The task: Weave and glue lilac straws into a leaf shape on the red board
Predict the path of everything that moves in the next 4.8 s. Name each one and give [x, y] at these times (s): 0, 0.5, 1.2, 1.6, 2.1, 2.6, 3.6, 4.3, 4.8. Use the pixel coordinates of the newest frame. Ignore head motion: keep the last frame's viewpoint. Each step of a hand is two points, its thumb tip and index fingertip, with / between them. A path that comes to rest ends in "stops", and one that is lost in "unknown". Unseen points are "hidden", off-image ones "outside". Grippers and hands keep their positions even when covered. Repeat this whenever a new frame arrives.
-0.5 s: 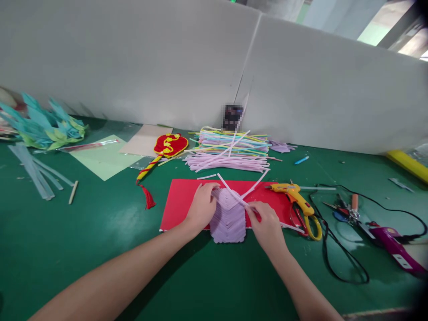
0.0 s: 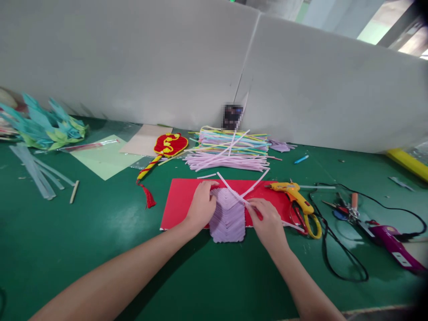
long lilac pipe-cleaner straw: [255, 210] [249, 201] [253, 216] [249, 220] stops
left hand: [211, 196]/[219, 186] [222, 190]/[225, 190] [245, 242]/[247, 232] [236, 244]/[227, 210] [234, 242]/[224, 209] [233, 241]/[223, 209] [232, 239]/[223, 208] [231, 240]/[228, 210] [230, 238]/[230, 211]
right hand: [249, 206]/[247, 207] [246, 200]/[241, 200] [246, 214]/[243, 215] [245, 222]/[241, 222] [246, 219]/[242, 219] stops

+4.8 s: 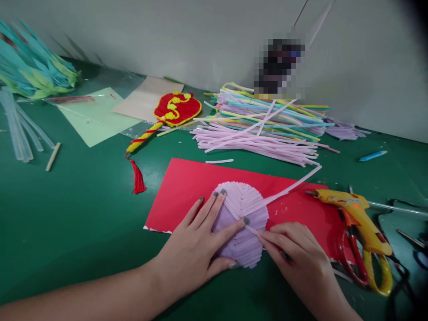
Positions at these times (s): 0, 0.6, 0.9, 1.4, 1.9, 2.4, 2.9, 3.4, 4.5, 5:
long lilac pipe-cleaner straw: [270, 241] [270, 235] [271, 237] [272, 236] [273, 227] [276, 223] [286, 214] [267, 202] stops
left hand: [237, 263]/[245, 221] [237, 268]/[237, 213] stops
right hand: [266, 238]/[259, 236] [262, 231]/[256, 224] [247, 226]/[244, 221] [248, 225]/[242, 220] [251, 225]/[239, 219] [257, 225]/[251, 217] [287, 217]/[267, 215] [278, 217]/[263, 211] [247, 245]/[247, 212] [247, 248]/[242, 213]

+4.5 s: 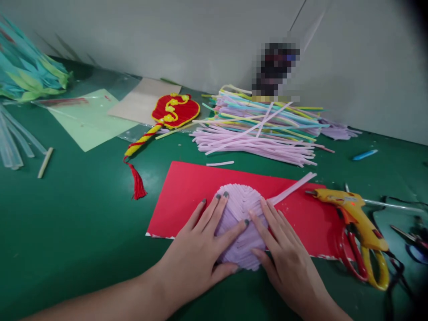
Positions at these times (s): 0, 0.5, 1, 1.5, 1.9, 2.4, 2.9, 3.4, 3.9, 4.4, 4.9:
left hand: [238, 267]/[247, 222] [232, 268]/[246, 218] [231, 264]/[245, 218] [230, 264]/[244, 219] [231, 264]/[245, 219] [237, 263]/[238, 215] [234, 260]/[238, 212] [232, 261]/[240, 223] stops

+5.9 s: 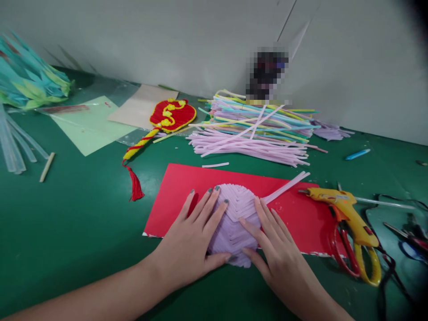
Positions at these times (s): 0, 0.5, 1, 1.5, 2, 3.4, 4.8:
long lilac pipe-cleaner straw: [264, 202] [264, 202] [264, 202] [264, 202] [264, 202] [274, 196] [276, 205]
left hand: [230, 257]/[228, 205] [237, 278]/[242, 223] [234, 271]/[239, 218] [234, 266]/[243, 221] [234, 264]/[241, 218] [235, 268]/[249, 230] [235, 269]/[248, 227]
right hand: [246, 245]/[241, 221] [245, 245]/[241, 221] [247, 245]/[241, 220] [252, 239]/[246, 211] [350, 207]/[353, 203] [292, 217]/[285, 197] [306, 223]/[304, 217]

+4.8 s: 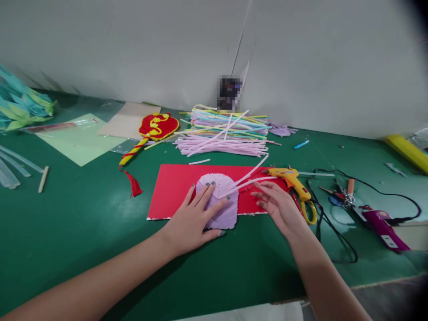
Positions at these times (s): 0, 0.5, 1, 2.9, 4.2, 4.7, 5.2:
long lilac pipe-cleaner straw: [246, 184] [243, 183] [247, 177] [153, 210] [146, 224] [146, 222] [147, 220]
yellow hot glue gun: [290, 177] [290, 177] [290, 177] hidden [255, 187] stops
left hand: [222, 232]/[228, 200] [223, 233]/[229, 200] [223, 233]/[231, 202] [219, 229]/[216, 200] stops
right hand: [261, 186]/[262, 185] [245, 195]/[248, 194] [252, 187]/[257, 183] unknown

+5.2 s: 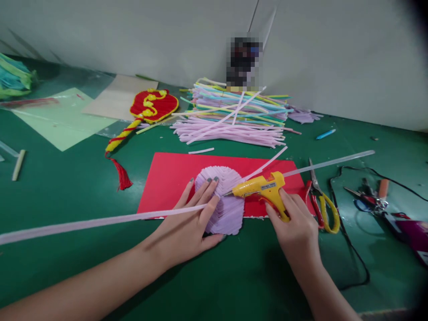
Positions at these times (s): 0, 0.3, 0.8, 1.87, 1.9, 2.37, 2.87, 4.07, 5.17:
long lilac pipe-cleaner straw: [137, 217] [138, 214] [140, 214] [142, 215] [142, 214] [142, 213] [137, 212] [177, 179] [257, 175]
yellow hot glue gun: [269, 186] [272, 186] [276, 185] [286, 183] [286, 184] [289, 183] [296, 182] [324, 180] [324, 180]
left hand: [221, 233]/[219, 200] [221, 233]/[220, 200] [220, 232]/[218, 200] [220, 232]/[218, 200] [220, 232]/[218, 200] [220, 232]/[219, 200] [221, 231]/[220, 198] [224, 228]/[226, 203] [222, 234]/[234, 200]
right hand: [272, 203]/[273, 187] [275, 203]/[277, 186] [278, 202]/[282, 187] [286, 199]/[292, 185] [286, 199]/[293, 185] [289, 198]/[296, 183] [291, 198]/[302, 184] [182, 199]/[182, 202] [251, 171]/[255, 181]

